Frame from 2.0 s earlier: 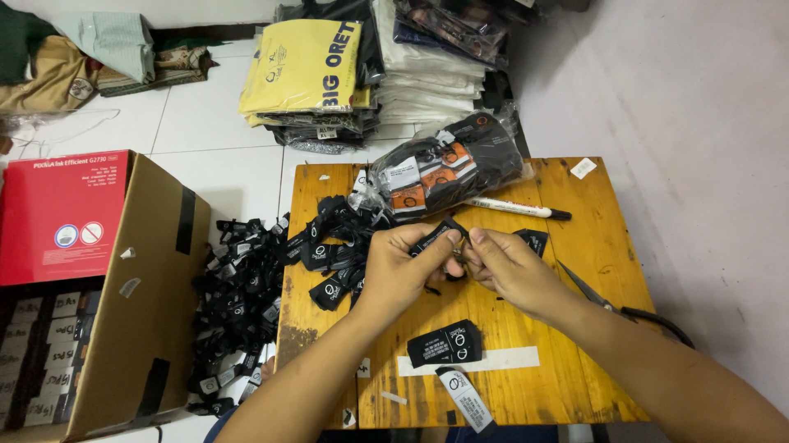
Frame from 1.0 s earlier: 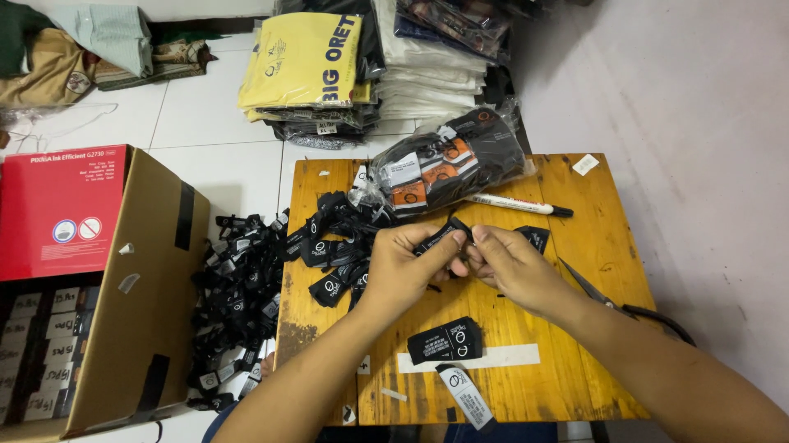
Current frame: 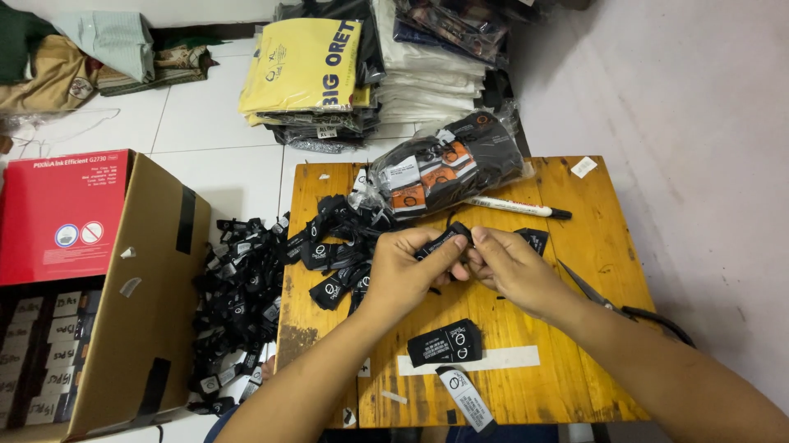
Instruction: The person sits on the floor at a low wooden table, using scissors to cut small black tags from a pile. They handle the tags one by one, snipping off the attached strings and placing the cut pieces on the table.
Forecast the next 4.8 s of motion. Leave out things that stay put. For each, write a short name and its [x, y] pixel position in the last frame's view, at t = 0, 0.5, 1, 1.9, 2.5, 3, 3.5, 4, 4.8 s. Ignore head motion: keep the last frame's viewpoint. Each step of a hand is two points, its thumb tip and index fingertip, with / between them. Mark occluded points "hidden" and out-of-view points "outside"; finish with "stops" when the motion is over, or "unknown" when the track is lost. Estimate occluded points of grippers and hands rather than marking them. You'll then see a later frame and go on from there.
black fabric tag: [440, 240] [442, 240] [440, 242] [443, 241] [466, 237] [525, 263] [516, 273] hidden hidden
black fabric tag: [445, 345] [445, 345] [445, 345] [445, 345] [445, 345] [445, 345] [446, 346] [459, 327] [456, 282]
small thread snips: [471, 246] [473, 246] [471, 246] [472, 239] [516, 227] [539, 214] [533, 219] [502, 254] [505, 246]
left hand: [467, 239]/[467, 252] [468, 240]/[468, 255] [468, 241]/[467, 254] [467, 241]/[470, 248] [465, 240]/[480, 223] [475, 311]/[458, 296] [458, 340]/[464, 325] [465, 332]/[473, 306] [459, 290]/[459, 196]
right hand: [475, 225]/[478, 265] [479, 225]/[476, 265] [474, 224]/[476, 265] [480, 221]/[476, 264] [477, 237]/[479, 226] [533, 241]/[526, 244] [501, 229]/[517, 233] [471, 268]/[485, 286] [469, 285]/[475, 269]

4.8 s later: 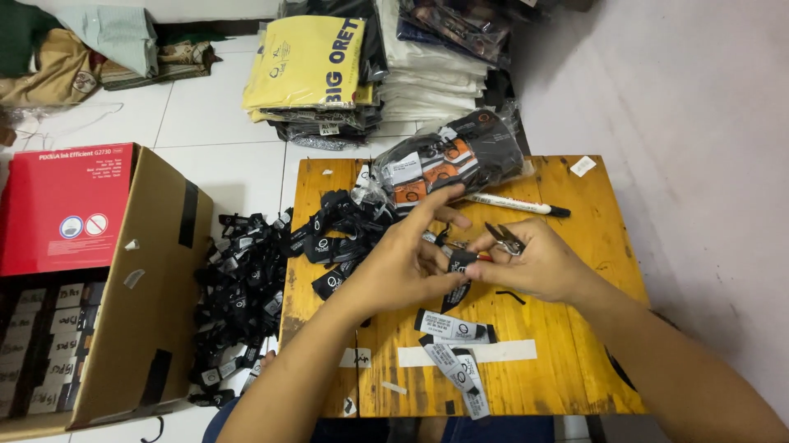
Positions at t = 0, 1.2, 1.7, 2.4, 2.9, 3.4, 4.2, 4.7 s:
black fabric tag: [457, 273] [445, 236] [438, 228] [445, 236] stops
small thread snips: [505, 240] [523, 216] [480, 239] [476, 244] stops
left hand: [460, 282]/[461, 189] [459, 242]/[466, 240] [459, 232]/[467, 224] [469, 239]/[477, 234] [470, 238]/[477, 233] [470, 239]/[478, 234] [467, 242]/[475, 243] [465, 244]/[475, 246]
right hand: [469, 277]/[476, 262] [484, 226]/[479, 217] [492, 211]/[477, 263] [486, 224]/[489, 275] [484, 222]/[491, 275] stops

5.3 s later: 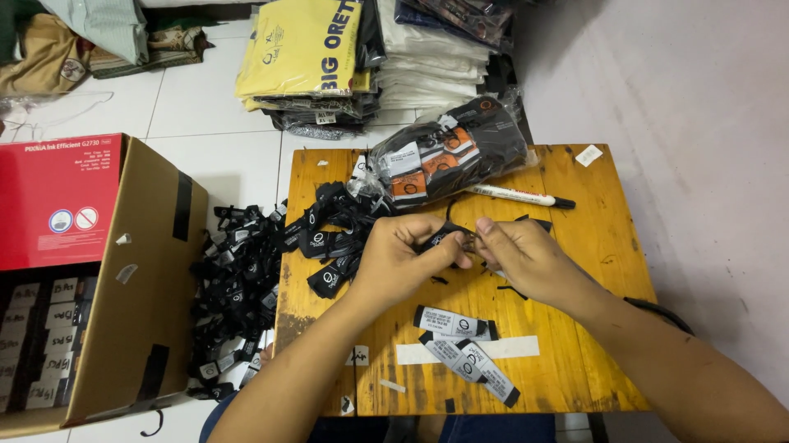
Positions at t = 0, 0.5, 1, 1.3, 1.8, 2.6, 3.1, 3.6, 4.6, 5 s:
black fabric tag: [444, 234] [443, 234] [443, 234] [444, 234] [445, 235] [446, 237] [448, 233] [433, 242] [438, 250] [439, 249]
small thread snips: [473, 242] [471, 242] [473, 243] [473, 243] [474, 243] [477, 243] [484, 228] [475, 235] [478, 242] [476, 241]
left hand: [465, 239]/[472, 240] [465, 237]/[472, 241] [466, 237]/[471, 242] [467, 236]/[474, 240] [467, 238]/[474, 242] [469, 239]/[475, 244] [457, 234]/[468, 227] [451, 236]/[458, 226] [452, 240]/[461, 240] [453, 241]/[461, 241]
right hand: [485, 217]/[497, 274] [483, 215]/[497, 271] [484, 214]/[494, 272] [484, 216]/[493, 270] [486, 218]/[496, 272] [484, 218]/[494, 272] [495, 209]/[469, 239] [489, 218]/[481, 259] [484, 234]/[486, 268] [481, 234]/[487, 269]

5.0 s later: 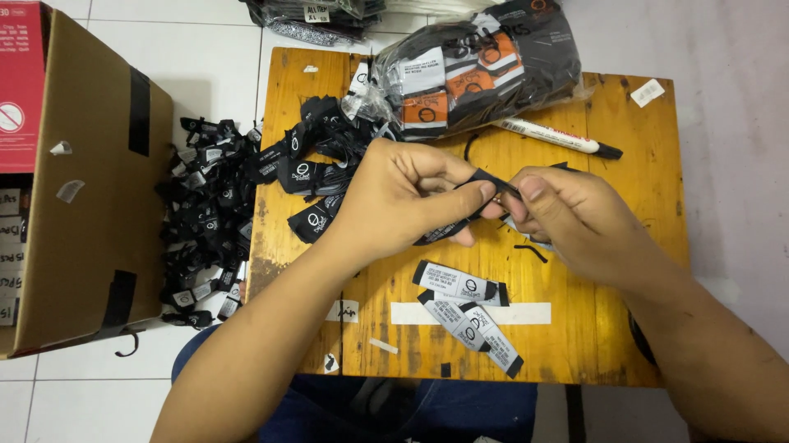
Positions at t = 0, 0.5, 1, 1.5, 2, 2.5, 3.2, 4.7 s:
black fabric tag: [469, 203] [470, 204] [470, 204] [470, 204] [471, 205] [473, 205] [474, 204] [488, 179]
small thread snips: [510, 193] [511, 194] [510, 193] [510, 192] [510, 194] [511, 194] [512, 193] [585, 163]
left hand: [491, 195]/[501, 194] [492, 195]/[499, 195] [492, 193]/[498, 194] [491, 194]/[501, 193] [493, 195]/[503, 194] [494, 196]/[502, 196] [496, 197]/[504, 197] [501, 202]/[494, 132]
right hand: [520, 185]/[518, 229] [522, 184]/[521, 228] [519, 184]/[520, 230] [520, 182]/[512, 226] [518, 183]/[505, 226] [519, 184]/[505, 228] [519, 182]/[510, 230] [530, 165]/[530, 169]

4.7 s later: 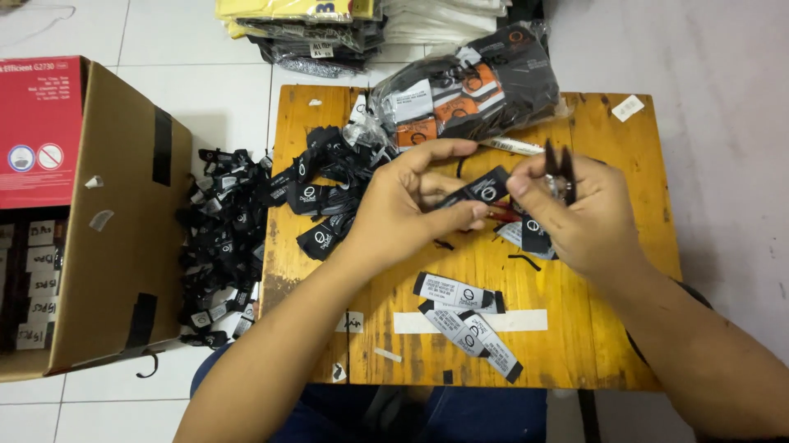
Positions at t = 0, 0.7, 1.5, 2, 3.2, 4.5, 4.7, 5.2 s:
black fabric tag: [473, 193] [476, 214] [457, 209] [452, 186] [464, 192] stops
small thread snips: [560, 176] [541, 195] [532, 189] [505, 197] [498, 196] stops
left hand: [484, 213]/[475, 152] [483, 233]/[489, 211] [475, 197]/[485, 195] [470, 183]/[480, 182] [481, 196]/[487, 189] stops
right hand: [512, 180]/[512, 183] [491, 219]/[491, 198] [545, 152]/[498, 196] [518, 160]/[498, 223] [513, 171]/[510, 235] stops

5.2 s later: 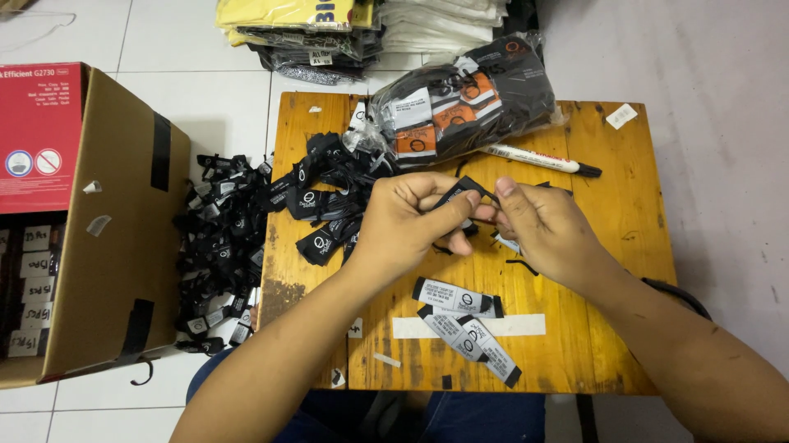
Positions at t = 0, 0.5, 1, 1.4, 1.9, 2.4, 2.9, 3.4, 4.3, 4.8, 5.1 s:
black fabric tag: [460, 193] [461, 195] [463, 196] [459, 192] [442, 187] [428, 182] [451, 262] [378, 421] [368, 432] [375, 424] [378, 419]
small thread snips: [496, 201] [493, 201] [493, 201] [518, 192] [625, 157] [606, 217] stops
large black-handled scissors: [653, 285] [653, 285] [653, 285] [653, 285] [653, 285] [640, 305] [650, 342] outside outside outside outside
left hand: [477, 202]/[481, 192] [481, 202]/[484, 196] [483, 202]/[485, 197] [475, 196]/[480, 192] [462, 184]/[469, 194] [437, 174]/[446, 196] [480, 272]/[485, 295] [407, 426]/[410, 428] [400, 428]/outside [402, 421]/outside [405, 418]/outside
right hand: [506, 178]/[509, 240] [506, 177]/[512, 242] [506, 182]/[514, 245] [531, 158]/[505, 213] [603, 166]/[591, 154] [638, 300]/[641, 280] [644, 367]/[643, 316] outside outside outside outside

